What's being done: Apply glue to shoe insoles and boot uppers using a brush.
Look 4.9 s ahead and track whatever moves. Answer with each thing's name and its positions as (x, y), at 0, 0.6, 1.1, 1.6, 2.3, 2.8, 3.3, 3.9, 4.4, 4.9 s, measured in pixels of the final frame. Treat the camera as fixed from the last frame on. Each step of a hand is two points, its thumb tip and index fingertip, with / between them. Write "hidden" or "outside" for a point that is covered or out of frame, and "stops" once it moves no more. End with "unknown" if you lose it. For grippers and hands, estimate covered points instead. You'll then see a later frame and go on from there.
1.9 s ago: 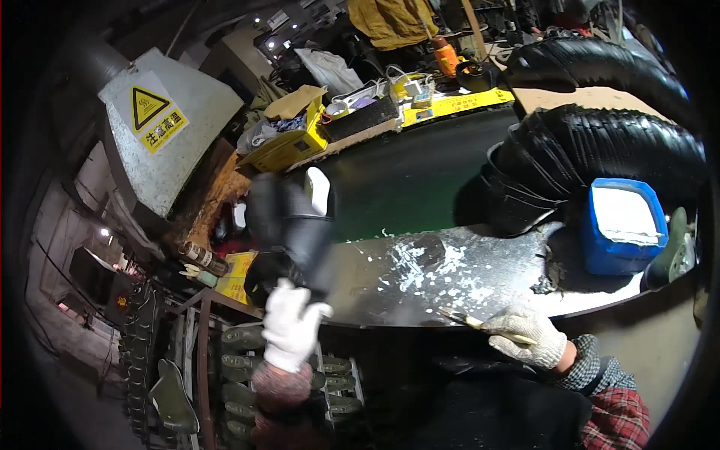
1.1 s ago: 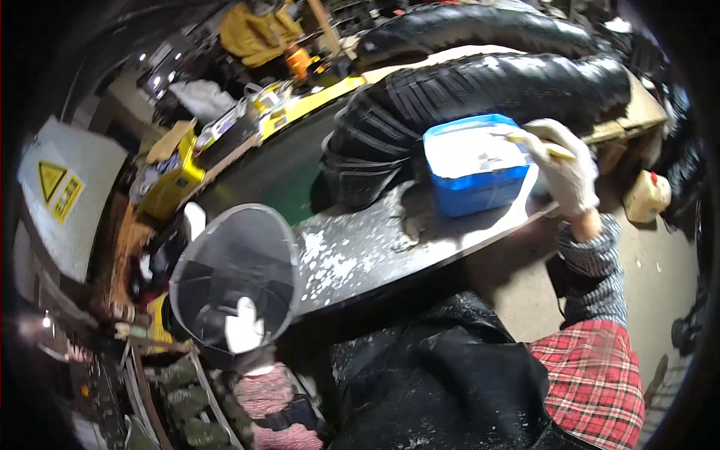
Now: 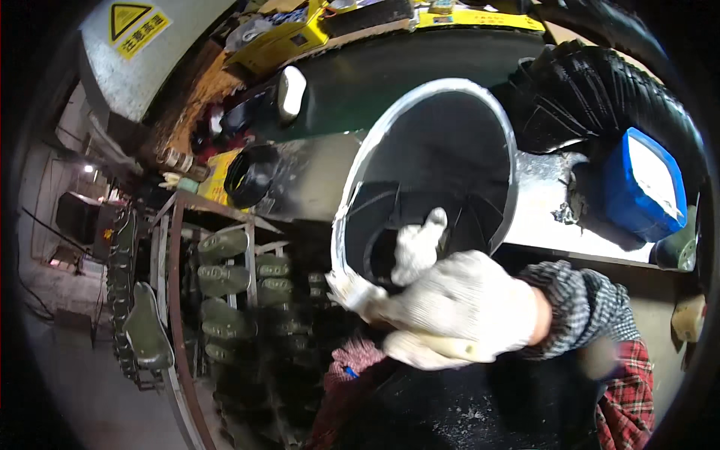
wooden-handled glue brush: (394, 318) (583, 178) (533, 236) (507, 235) (659, 188) (687, 201) (463, 161) (458, 272) (468, 315) (468, 232)
black boot upper: (425, 186) (406, 221) (354, 140) (307, 96) stops
green shoe last with white insole: (146, 326) (146, 326) (146, 326) (146, 326) (188, 268) (410, 242) (412, 252) (424, 244) (422, 241) (419, 257)
left hand: (401, 241)/(413, 239) (428, 259)/(430, 255) (355, 157)/(357, 144) (187, 326)/(172, 317) (204, 343)/(210, 283) (376, 281)/(423, 275) (372, 285)/(433, 282) (381, 280)/(430, 275) (382, 271)/(432, 264) (374, 288)/(420, 280)
right hand: (394, 344)/(397, 309) (597, 191)/(590, 181) (554, 251)/(550, 233) (541, 246)/(537, 229) (670, 211)/(665, 191) (691, 196)/(686, 192) (465, 156)/(458, 154) (446, 277)/(455, 274) (503, 327)/(495, 306) (485, 257)/(472, 241)

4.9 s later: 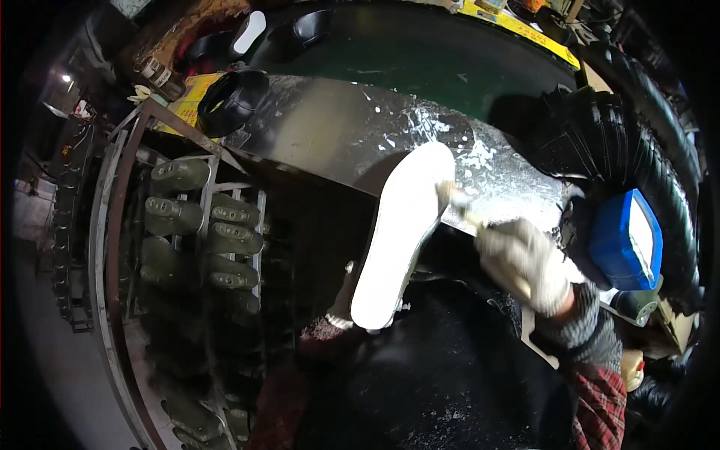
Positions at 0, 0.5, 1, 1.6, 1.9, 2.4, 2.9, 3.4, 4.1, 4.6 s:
wooden-handled glue brush: (478, 228) (442, 234) (511, 240) (520, 255) (667, 270) (644, 268) (596, 239) (546, 167) (524, 306) (531, 320)
green shoe last with white insole: (399, 234) (387, 205) (292, 31) stops
black boot upper: (233, 102) (233, 102) (247, 89) (334, 80) (429, 161) (424, 120) (418, 232) (423, 212) (456, 185) (500, 249)
left hand: (343, 255)/(392, 258) (341, 236)/(385, 233) (280, 98)/(234, 75) (336, 151)/(325, 126) (411, 169)/(405, 119) (403, 187)/(402, 162) (426, 255)/(434, 249) (416, 229)/(428, 231) (381, 216)/(394, 229) (430, 237)/(436, 232)
right hand: (487, 259)/(480, 239) (459, 260)/(436, 244) (518, 266)/(520, 246) (514, 274)/(514, 249) (653, 282)/(669, 267) (646, 262)/(645, 262) (590, 271)/(601, 229) (559, 173)/(551, 156) (562, 291)/(559, 282) (530, 353)/(526, 319)

